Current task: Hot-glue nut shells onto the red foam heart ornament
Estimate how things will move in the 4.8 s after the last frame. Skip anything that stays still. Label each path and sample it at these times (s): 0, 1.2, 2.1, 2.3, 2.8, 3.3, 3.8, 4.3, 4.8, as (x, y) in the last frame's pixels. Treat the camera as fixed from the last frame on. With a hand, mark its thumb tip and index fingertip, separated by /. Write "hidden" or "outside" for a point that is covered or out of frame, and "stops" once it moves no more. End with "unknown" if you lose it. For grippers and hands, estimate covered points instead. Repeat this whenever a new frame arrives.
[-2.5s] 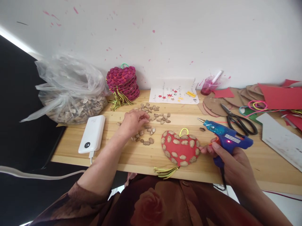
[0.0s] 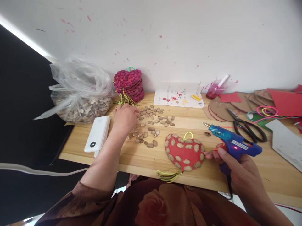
tan nut shell: hidden hidden (139, 109) (145, 108) (179, 150) stops
left hand: (136, 113)/(138, 113) (139, 110)/(142, 110) (137, 110)/(137, 109) (145, 110)/(143, 109) (176, 150)/(176, 151) (177, 150)/(177, 151) (165, 133)/(162, 135) (137, 118)/(137, 122) (131, 114)/(133, 114)

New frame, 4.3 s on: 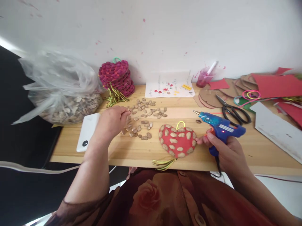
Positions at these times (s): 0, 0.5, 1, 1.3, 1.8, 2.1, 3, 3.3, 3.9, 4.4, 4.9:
tan nut shell: hidden hidden hidden (140, 103) (160, 118) (183, 141) stops
left hand: (128, 112)/(128, 116) (122, 109)/(125, 109) (135, 105)/(140, 105) (137, 106)/(139, 106) (154, 115)/(155, 118) (176, 139)/(177, 141) (175, 137)/(177, 138) (170, 134)/(172, 136) (178, 141)/(178, 143) (176, 139)/(177, 141) (163, 134)/(165, 136)

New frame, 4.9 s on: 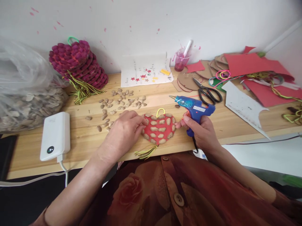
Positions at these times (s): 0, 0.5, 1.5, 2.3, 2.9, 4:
tan nut shell: (162, 129) (162, 129) (162, 129) (162, 129) (162, 129) (158, 119)
left hand: (143, 124)/(145, 125) (152, 128)/(154, 129) (143, 121)/(144, 122) (141, 119)/(141, 123) (149, 124)/(150, 126) (156, 121)/(154, 121)

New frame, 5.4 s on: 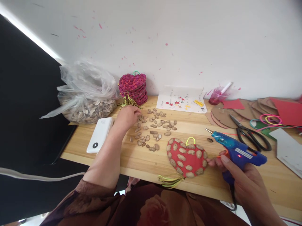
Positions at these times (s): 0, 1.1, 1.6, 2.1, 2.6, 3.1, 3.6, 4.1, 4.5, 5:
tan nut shell: hidden hidden hidden hidden hidden hidden hidden (161, 113) (166, 116) (193, 160)
left hand: (137, 113)/(140, 113) (145, 113)/(149, 113) (147, 115)/(151, 117) (149, 115)/(151, 113) (158, 111)/(158, 112) (158, 110)/(158, 111) (157, 109)/(155, 110) (159, 113)/(159, 113) (163, 115)/(162, 116) (191, 158)/(187, 160)

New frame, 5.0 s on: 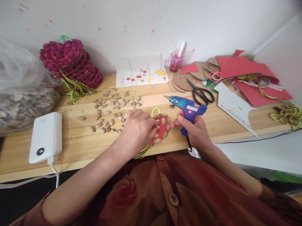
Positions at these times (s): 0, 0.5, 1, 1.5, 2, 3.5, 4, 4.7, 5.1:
tan nut shell: (148, 129) (148, 129) (148, 129) (149, 129) (149, 128) (112, 116) hidden hidden hidden
left hand: (156, 126)/(153, 130) (157, 127)/(153, 131) (144, 126)/(144, 128) (147, 128)/(146, 132) (147, 127)/(145, 130) (108, 118)/(110, 120) unknown

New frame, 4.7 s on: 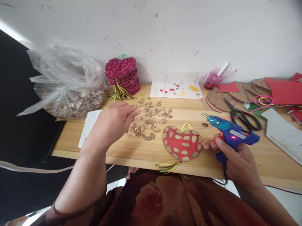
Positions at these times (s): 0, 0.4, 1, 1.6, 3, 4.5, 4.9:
left hand: (138, 112)/(137, 117) (147, 112)/(150, 114) (158, 113)/(165, 113) (154, 108)/(157, 108) (152, 104)/(153, 104) (122, 131)/(123, 132) (126, 133)/(128, 133)

